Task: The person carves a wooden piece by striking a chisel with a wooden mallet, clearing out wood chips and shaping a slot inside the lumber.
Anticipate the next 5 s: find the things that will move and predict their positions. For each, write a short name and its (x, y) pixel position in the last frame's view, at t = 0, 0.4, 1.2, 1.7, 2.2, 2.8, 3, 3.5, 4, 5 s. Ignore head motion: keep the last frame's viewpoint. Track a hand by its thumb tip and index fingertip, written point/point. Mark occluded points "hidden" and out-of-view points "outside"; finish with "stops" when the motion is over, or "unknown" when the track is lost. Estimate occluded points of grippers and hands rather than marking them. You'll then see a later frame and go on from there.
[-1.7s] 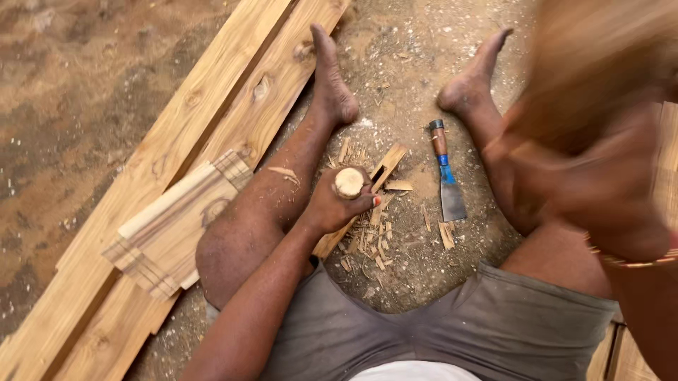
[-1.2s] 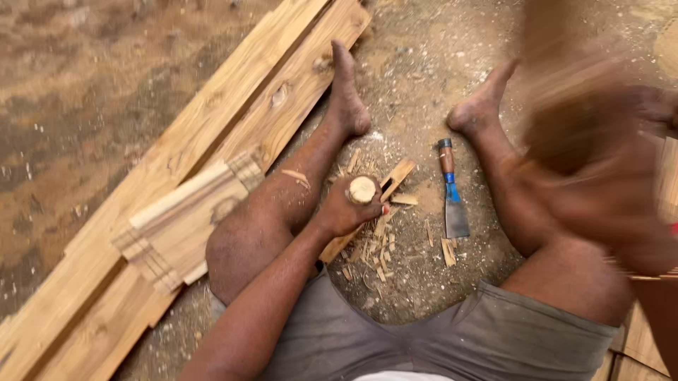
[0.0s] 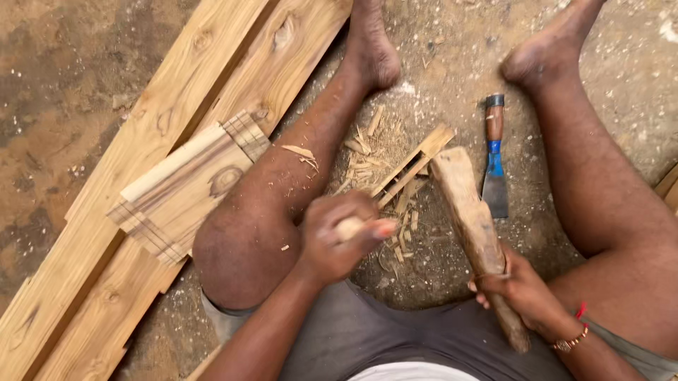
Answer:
wooden mallet: (477, 238) (469, 262) (471, 239) (478, 204) (591, 96) (620, 19) (415, 117) (441, 119) (430, 129) (483, 141)
narrow chisel with pale wooden handle: (352, 226) (475, 147) (438, 129) (430, 122) (410, 113) (381, 131) (382, 149) (384, 154) (389, 159) (391, 146)
left hand: (395, 220)/(373, 226) (504, 176)/(493, 157) (485, 147)/(456, 150) (473, 137)/(449, 137) (461, 136)/(433, 136) (434, 155)/(410, 148) (429, 161)/(415, 134) (424, 166)/(409, 133) (422, 164)/(411, 145) (422, 158)/(415, 141)
right hand: (484, 280)/(481, 248) (480, 316)/(474, 282) (486, 178)/(478, 126) (494, 53)/outside (536, 111)/(543, 24) (542, 145)/(514, 55) (547, 142)/(486, 87) (541, 154)/(488, 95) (568, 167)/(489, 98) (510, 227)/(510, 131)

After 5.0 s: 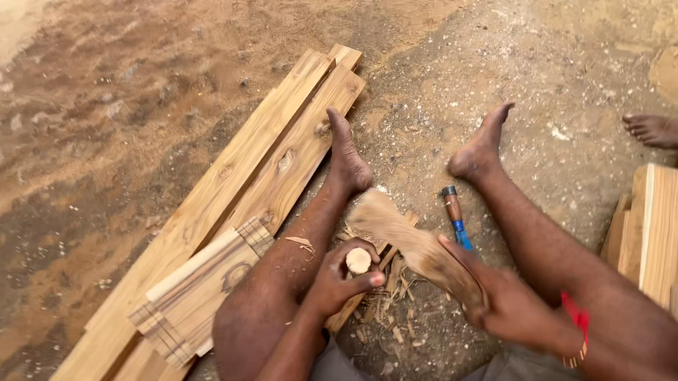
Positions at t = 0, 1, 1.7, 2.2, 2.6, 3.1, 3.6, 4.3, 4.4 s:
wooden mallet: (424, 252) (474, 327) (471, 317) (501, 210) (490, 208) (442, 218) (390, 264) (478, 321) (462, 346)
narrow chisel with pale wooden handle: (358, 261) (421, 224) (414, 254) (395, 268) (379, 265) (374, 268) (381, 258) (391, 242) (404, 223)
left hand: (382, 268)/(377, 255) (441, 250)/(426, 242) (440, 261)/(425, 259) (425, 279)/(407, 278) (412, 287)/(399, 279) (400, 287)/(392, 276) (395, 286)/(393, 270) (421, 235)/(405, 253) (429, 219)/(416, 241)
right hand: (463, 321)/(438, 243) (479, 372)/(474, 318) (469, 364)/(465, 309) (490, 297)/(515, 234) (502, 280)/(514, 213) (479, 295)/(451, 251) (478, 303)/(442, 249) (479, 374)/(479, 293) outside/(468, 308)

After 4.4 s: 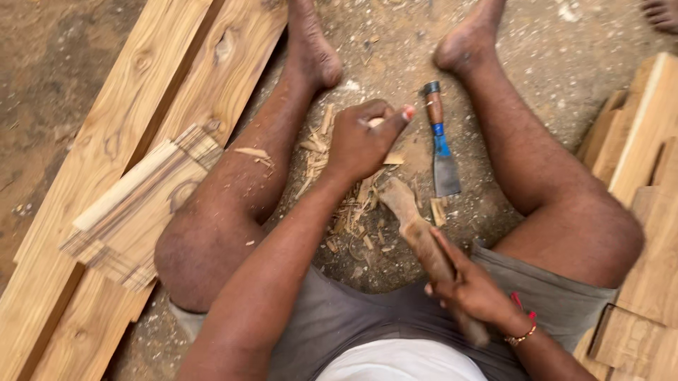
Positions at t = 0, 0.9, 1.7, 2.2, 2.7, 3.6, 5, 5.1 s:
wooden mallet: (426, 249) (405, 251) stops
narrow chisel with pale wooden handle: (375, 124) (415, 87) (422, 111) (441, 79) (498, 92) (414, 131) (461, 116) (461, 115)
long lumber piece with carved slot: (372, 133) (372, 133) (372, 133) (372, 133) (372, 133) (332, 204) (354, 183) (353, 182)
left hand: (406, 119)/(388, 146) (445, 103)/(433, 102) (447, 119)/(429, 116) (460, 82)/(437, 61) (502, 140)/(499, 42) (249, 268)/(243, 245) (246, 348)/(233, 326) (246, 348)/(233, 326)
right hand: (428, 286)/(436, 213) (436, 242)/(426, 204) (437, 210)/(429, 181) (429, 193)/(437, 175) (406, 148)/(407, 128) (385, 147)/(388, 131) (477, 90)/(486, 79) (477, 87)/(487, 77)

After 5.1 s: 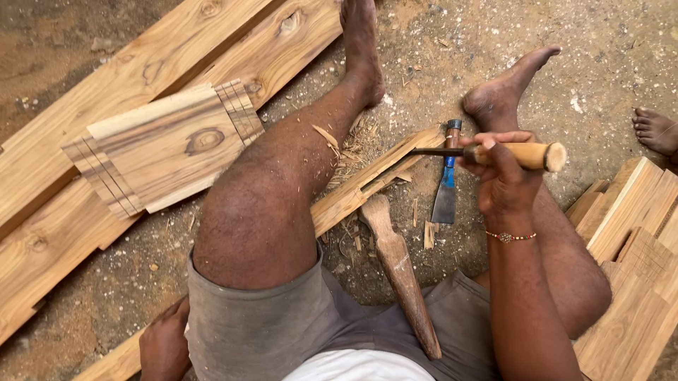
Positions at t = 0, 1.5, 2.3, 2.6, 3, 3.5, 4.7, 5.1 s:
narrow chisel with pale wooden handle: (477, 155) (440, 156) (443, 148) (546, 146) (481, 161) (426, 182) (429, 193) (429, 193)
long lumber piece with carved slot: (355, 190) (354, 190) (356, 191) (357, 183) (352, 184) (354, 175) stops
left hand: (200, 318)/(194, 293) (338, 64)/(330, 32) outside outside outside outside/(369, 1) outside outside
right hand: (497, 135)/(508, 129) (452, 153)/(468, 136) (442, 151)/(458, 134) (570, 130)/(598, 110) (590, 61)/(540, 69) (621, 41)/(544, 61) (629, 18)/(549, 50) (622, 36)/(543, 62)

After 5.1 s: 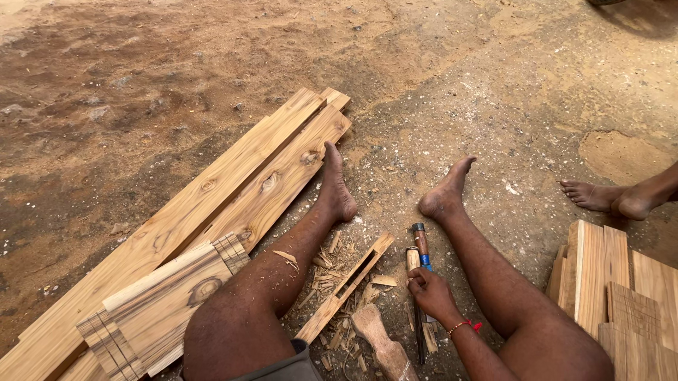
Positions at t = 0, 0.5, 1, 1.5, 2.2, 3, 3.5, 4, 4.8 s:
wide chisel with blue neck and brown handle: (426, 265) (426, 265) (426, 265) (432, 267) (448, 269) (427, 268) (431, 269) (439, 272) (436, 275)
long lumber piece with carved slot: (335, 300) (336, 298) (332, 301) (333, 299) (341, 303) (343, 316) (343, 311) (341, 308) (344, 303)
left hand: (326, 140)/(329, 158) (323, 143)/(328, 158) (324, 145)/(332, 161) (330, 140)/(336, 162) (367, 158)/(343, 130) (349, 153)/(341, 164) (354, 139)/(345, 150) (357, 140)/(345, 160) (356, 140)/(352, 166)
right hand: (490, 153)/(458, 173) (405, 275)/(406, 268) (405, 274)/(407, 266) (418, 262)/(421, 254) (428, 251)/(429, 246) (425, 273)/(433, 263) (417, 273)/(427, 265) (427, 247)/(436, 240) (524, 237)/(480, 235)

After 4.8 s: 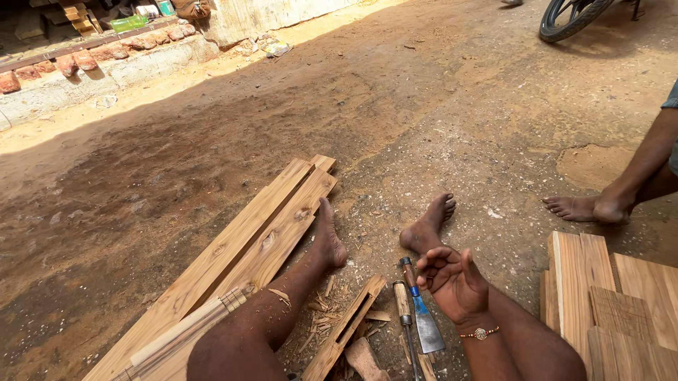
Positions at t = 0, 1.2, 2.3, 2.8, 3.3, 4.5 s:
wide chisel with blue neck and brown handle: (420, 305) (420, 305) (413, 290) (410, 269) (377, 272) (331, 295)
left hand: (318, 191)/(328, 214) (328, 192)/(330, 209) (319, 186)/(330, 213) (351, 200)/(333, 191) (322, 233)/(308, 212) (310, 187)/(324, 200)
right hand: (471, 249)/(433, 253) (381, 289)/(365, 278) (404, 284)/(413, 277) (395, 265)/(404, 248) (375, 285)/(375, 261) (368, 199)/(373, 182)

